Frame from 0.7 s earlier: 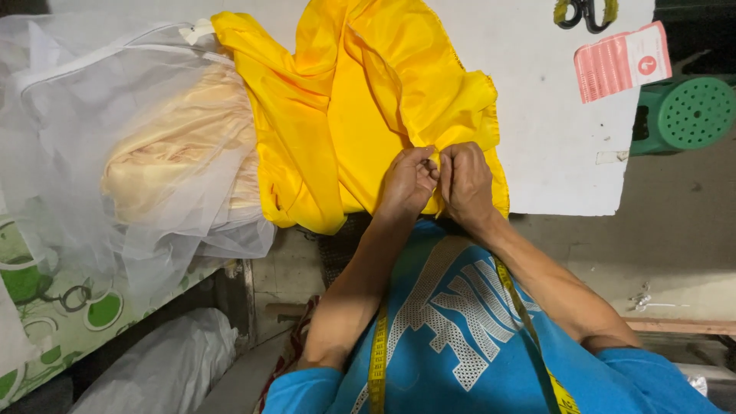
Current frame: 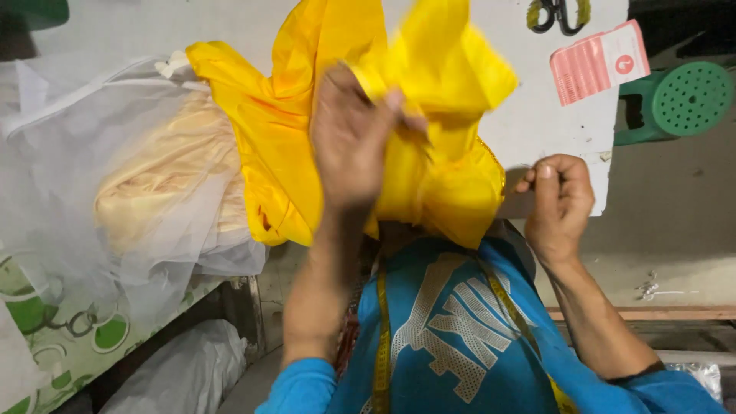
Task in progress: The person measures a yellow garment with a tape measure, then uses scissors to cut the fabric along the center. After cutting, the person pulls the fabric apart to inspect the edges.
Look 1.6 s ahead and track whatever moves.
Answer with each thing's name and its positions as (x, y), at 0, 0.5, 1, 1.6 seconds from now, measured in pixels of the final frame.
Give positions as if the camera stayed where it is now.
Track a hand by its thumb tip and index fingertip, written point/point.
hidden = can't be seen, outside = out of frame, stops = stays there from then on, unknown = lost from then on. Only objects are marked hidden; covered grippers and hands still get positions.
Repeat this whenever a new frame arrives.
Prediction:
yellow garment: (357, 127) (349, 114) (328, 89) (329, 94)
small metal sewing pins: (532, 168) (559, 170) (598, 207) hidden
left hand: (394, 85)/(364, 86) (441, 194)/(416, 125) outside (588, 74)/(581, 71)
right hand: (547, 166)/(538, 170) (570, 167)/(556, 185) (604, 217)/(592, 221) (668, 244)/(652, 243)

